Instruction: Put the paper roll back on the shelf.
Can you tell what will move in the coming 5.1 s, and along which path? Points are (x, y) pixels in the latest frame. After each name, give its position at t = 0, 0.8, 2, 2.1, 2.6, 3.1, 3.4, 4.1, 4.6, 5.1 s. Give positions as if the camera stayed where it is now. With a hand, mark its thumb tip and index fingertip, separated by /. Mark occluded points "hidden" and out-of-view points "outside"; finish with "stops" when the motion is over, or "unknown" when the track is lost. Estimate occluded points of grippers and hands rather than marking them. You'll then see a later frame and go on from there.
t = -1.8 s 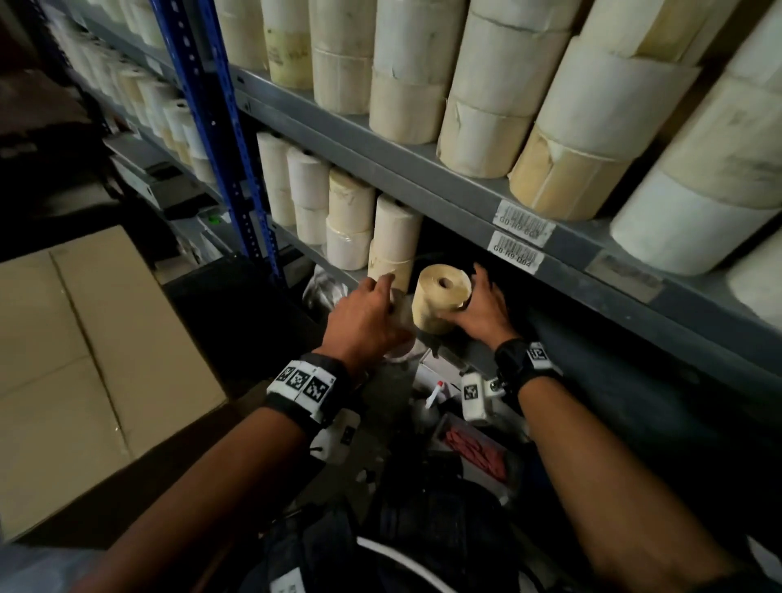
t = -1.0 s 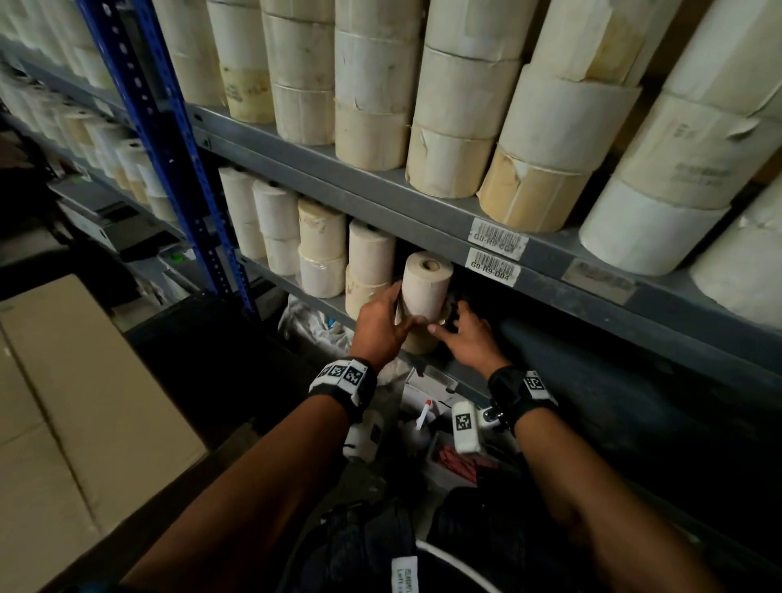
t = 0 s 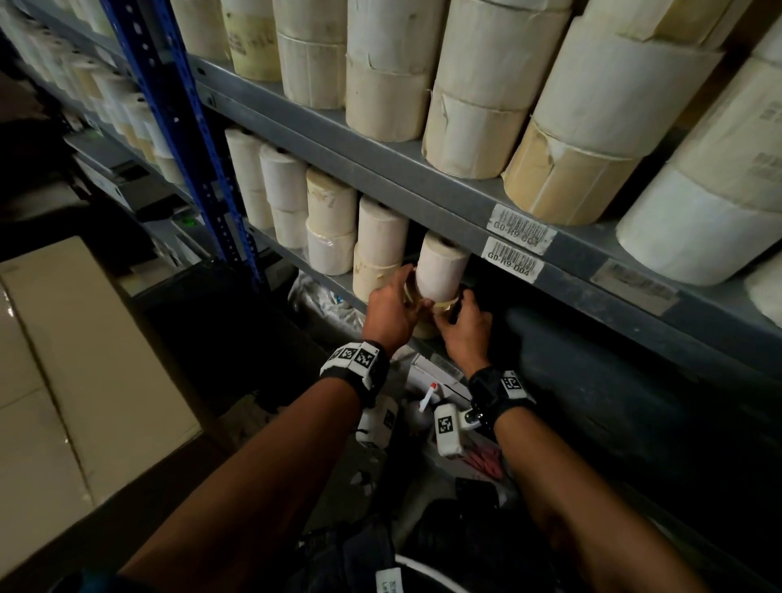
yellow paper roll: hidden outside outside outside outside outside outside outside outside (431, 460)
wide off-white paper roll: hidden outside outside outside outside outside outside outside (468, 575) (511, 365)
left hand: (429, 302)/(412, 268) (274, 542)/(263, 517) outside outside outside outside outside outside outside/(357, 532) (423, 484)/(415, 407)
right hand: (430, 315)/(452, 300) (333, 520)/(332, 490) outside outside outside outside outside outside (441, 579)/(483, 475) (476, 371)/(509, 322)

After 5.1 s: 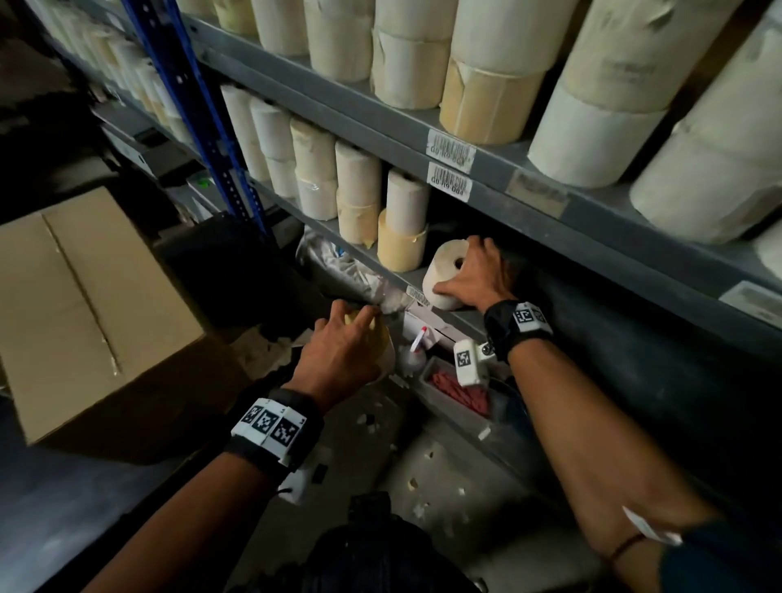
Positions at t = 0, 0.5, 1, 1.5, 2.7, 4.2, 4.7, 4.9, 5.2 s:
yellow paper roll: (376, 346) (415, 283) (470, 236) (460, 244) (455, 232) stops
wide off-white paper roll: (448, 274) (454, 280) (454, 280) (451, 293) (439, 276) stops
narrow cream paper roll: hidden hidden hidden hidden hidden outside outside outside (238, 592)
white paper roll: (2, 381) (2, 381) (2, 381) (2, 381) (2, 381) (6, 379) (54, 557) outside (350, 590)
left hand: (378, 375)/(375, 316) (426, 321)/(409, 247) (488, 259)/(445, 203) (460, 278)/(439, 234) (372, 344)/(366, 316) outside outside outside outside/(231, 565)
right hand: (432, 290)/(465, 250) (445, 319)/(494, 274) (473, 310)/(511, 263) (452, 285)/(474, 263) (406, 351)/(411, 327) outside/(8, 356) outside/(53, 520) outside/(167, 556) outside/(365, 564)

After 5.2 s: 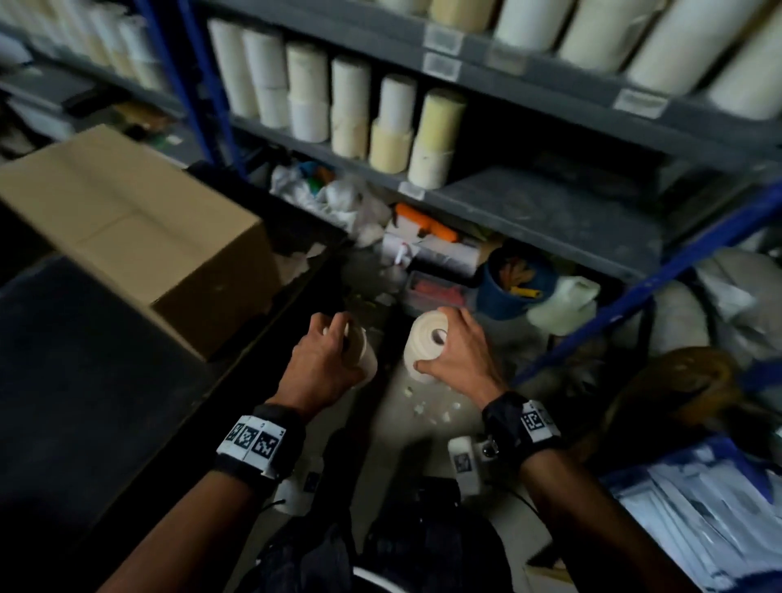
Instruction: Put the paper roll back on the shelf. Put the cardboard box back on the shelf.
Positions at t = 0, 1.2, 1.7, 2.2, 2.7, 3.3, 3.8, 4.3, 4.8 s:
narrow cream paper roll: (359, 351) (502, 129) (491, 142) (487, 141) stops
white paper roll: (428, 344) (484, 194) (479, 189) (474, 188) (468, 184) stops
taped cardboard box: (141, 232) (141, 232) (141, 232) (141, 232) (141, 232) (141, 232) (146, 221) (151, 223) (249, 251)
left hand: (365, 380)/(353, 328) (514, 144)/(487, 120) (493, 166)/(474, 145) (482, 170)/(472, 147) (460, 216)/(451, 199) (212, 229)/(198, 212) (112, 218)/(81, 202) (115, 209)/(81, 195) (214, 237)/(187, 210)
right hand: (417, 366)/(439, 313) (476, 191)/(498, 178) (484, 183)/(496, 175) (482, 181)/(496, 172) (471, 225)/(473, 206) (264, 211)/(255, 196) (158, 192)/(134, 176) (154, 197)/(129, 175) (261, 228)/(240, 197)

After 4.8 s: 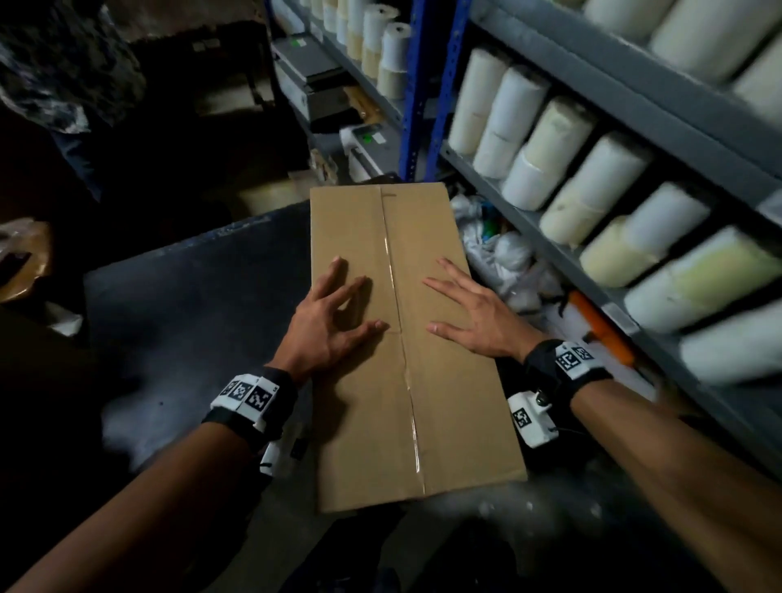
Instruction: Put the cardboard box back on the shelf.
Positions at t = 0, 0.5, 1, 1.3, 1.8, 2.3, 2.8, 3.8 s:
taped cardboard box: (403, 336) outside outside outside outside outside outside outside
left hand: (378, 323)/(365, 275) outside/(603, 508) outside outside outside outside outside outside
right hand: (430, 327)/(424, 277) outside/(686, 543) outside outside outside outside outside outside

